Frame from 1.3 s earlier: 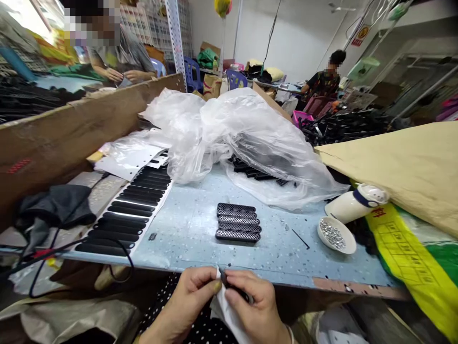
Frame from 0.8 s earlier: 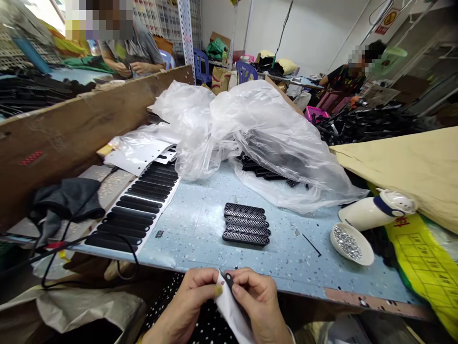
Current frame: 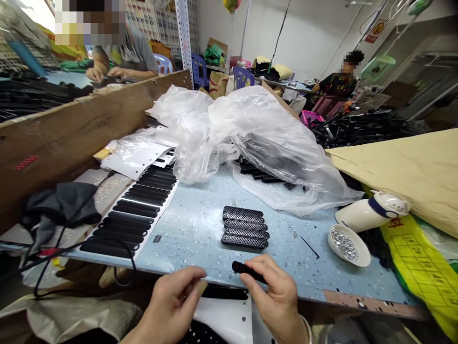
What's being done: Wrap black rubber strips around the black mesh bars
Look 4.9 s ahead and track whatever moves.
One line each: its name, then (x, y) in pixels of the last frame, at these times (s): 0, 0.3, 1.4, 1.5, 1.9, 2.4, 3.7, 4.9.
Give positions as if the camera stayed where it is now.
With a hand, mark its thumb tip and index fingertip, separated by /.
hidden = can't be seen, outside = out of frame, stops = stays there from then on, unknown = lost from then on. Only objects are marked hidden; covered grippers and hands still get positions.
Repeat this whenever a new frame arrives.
black rubber strip: (250, 272) (235, 281) (234, 285) (233, 283) (245, 270) (234, 280) (241, 253) (237, 250)
black mesh bar: (244, 242) (244, 242) (244, 242) (244, 242) (244, 242) (244, 242) (244, 242) (237, 256)
left hand: (205, 283)/(207, 282) (224, 274)/(225, 281) (223, 285)/(221, 283) (223, 280)/(220, 282) (170, 298)/(171, 300) (194, 278)/(199, 275) (230, 245)/(227, 256) (223, 254)/(227, 249)
right hand: (247, 274)/(243, 265) (240, 283)/(231, 279) (228, 280)/(226, 289) (228, 280)/(225, 289) (241, 274)/(241, 271) (234, 287)/(229, 282) (251, 260)/(245, 251) (251, 254)/(245, 249)

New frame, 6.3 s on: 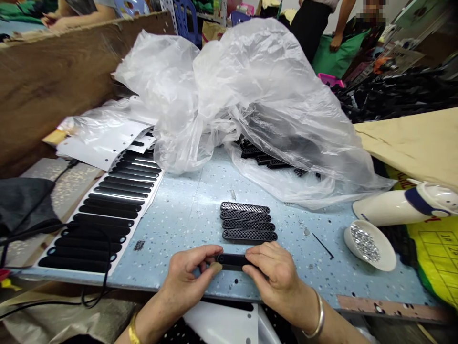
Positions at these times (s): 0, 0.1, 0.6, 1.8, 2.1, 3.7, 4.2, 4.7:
black rubber strip: (237, 259) (237, 259) (235, 258) (244, 255) (248, 255) (246, 260) stops
black rubber strip: (229, 303) (229, 303) (229, 303) (229, 303) (229, 303) (225, 331) hidden hidden
black mesh bar: (237, 264) (237, 264) (235, 264) (244, 261) (248, 260) (246, 264) stops
white backing sheet: (225, 323) (225, 323) (225, 323) (225, 323) (225, 323) outside (214, 335) (209, 320)
left hand: (220, 263)/(223, 251) (219, 263)/(223, 252) (216, 265)/(228, 259) (217, 264)/(226, 250) (242, 274)/(249, 262) outside unknown
right hand: (248, 263)/(241, 262) (248, 263)/(241, 262) (248, 263)/(242, 261) (285, 270)/(282, 255) (274, 273)/(273, 253) outside unknown

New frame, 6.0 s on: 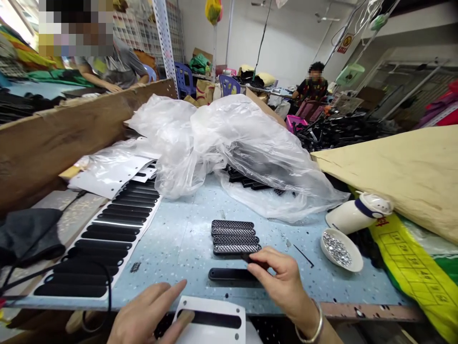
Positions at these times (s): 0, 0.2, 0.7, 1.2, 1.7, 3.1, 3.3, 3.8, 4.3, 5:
black rubber strip: (256, 261) (237, 269) (237, 252) (252, 244) (241, 247) (230, 248) stops
black mesh bar: (237, 249) (237, 249) (237, 249) (234, 250) (234, 252) (231, 256) stops
white backing sheet: (210, 323) (213, 308) stops
left hand: (186, 307)/(188, 282) (225, 262)/(220, 271) (224, 247)/(219, 258) (218, 250)/(218, 248) (214, 255)/(216, 243) (212, 252)/(217, 246) (213, 252)/(217, 247) (213, 253)/(217, 248) (212, 253)/(216, 248) (213, 250)/(221, 247)
right hand: (252, 264)/(248, 261) (233, 268)/(227, 270) (253, 256)/(246, 250) (260, 247)/(257, 246) (256, 250)/(249, 246) (245, 251)/(239, 249) stops

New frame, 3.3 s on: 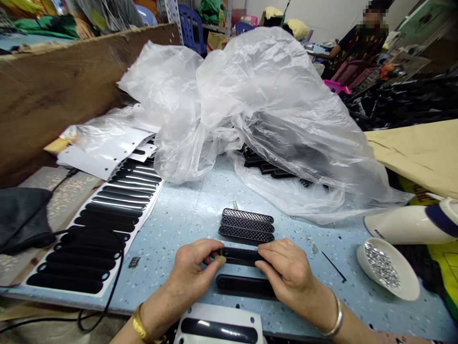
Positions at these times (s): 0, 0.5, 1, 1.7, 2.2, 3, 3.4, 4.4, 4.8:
black rubber strip: (243, 254) (243, 254) (243, 254) (246, 253) (247, 253) (248, 254) (251, 252) (259, 255) (260, 255)
black mesh bar: (243, 259) (243, 259) (243, 259) (245, 258) (246, 258) (247, 259) (250, 258) (258, 260) (259, 260)
left hand: (222, 256)/(227, 250) (222, 257)/(227, 251) (221, 256)/(226, 250) (222, 256)/(232, 253) (219, 253)/(226, 238) (229, 245)/(228, 252) (230, 245)/(229, 245) (252, 256)/(259, 257) (251, 256)/(257, 258)
right hand: (262, 259)/(254, 255) (262, 259)/(255, 257) (263, 259)/(254, 258) (259, 258)/(255, 255) (262, 259)/(255, 254) (261, 261)/(257, 254) (287, 259)/(284, 252) (265, 255)/(270, 262) (274, 245)/(274, 265)

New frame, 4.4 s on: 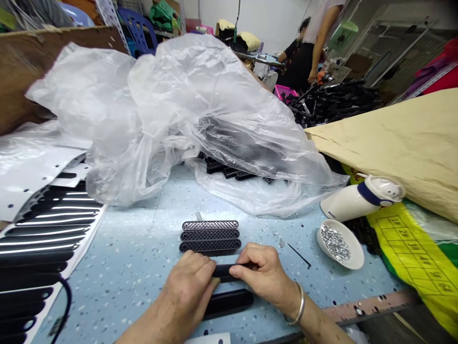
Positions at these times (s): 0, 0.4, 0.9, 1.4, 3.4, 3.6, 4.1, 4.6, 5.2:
black rubber strip: (223, 270) (224, 271) (216, 274) (210, 290) stops
black mesh bar: (223, 276) (224, 277) (216, 280) (210, 295) stops
white backing sheet: (209, 339) (209, 339) (209, 339) (209, 339) (30, 204) (27, 223) stops
white sheet of black strips: (32, 263) (32, 263) (32, 263) (32, 263) (90, 309) (74, 328) (87, 318) (98, 306) (108, 308)
left hand: (214, 275)/(223, 273) (214, 275)/(221, 275) (213, 275)/(218, 278) outside outside outside outside outside outside
right hand: (231, 269)/(238, 275) (238, 256)/(241, 276) (220, 263)/(232, 283) outside (1, 168)/(41, 163) (9, 309)/(39, 284) outside outside outside

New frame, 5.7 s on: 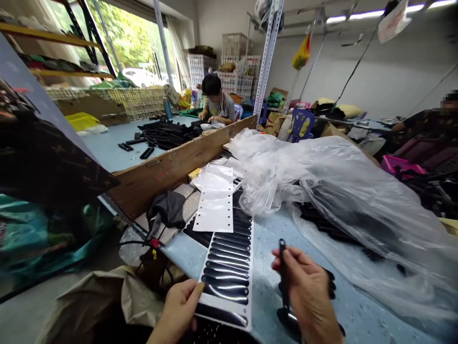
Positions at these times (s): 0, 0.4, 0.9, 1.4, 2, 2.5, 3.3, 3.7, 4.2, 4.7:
black rubber strip: (284, 272) (299, 304) outside (350, 322) (340, 296) (332, 290) (311, 279) (308, 278) stops
black mesh bar: (304, 277) (304, 277) (304, 277) (304, 277) (304, 277) (308, 285) (306, 288) stops
white sheet of black strips: (229, 266) (225, 255) stops
left hand: (208, 281)/(202, 303) (264, 306)/(253, 320) (317, 336)/outside (297, 288)/(290, 288) (288, 275)/(286, 277) (288, 271)/(290, 266) stops

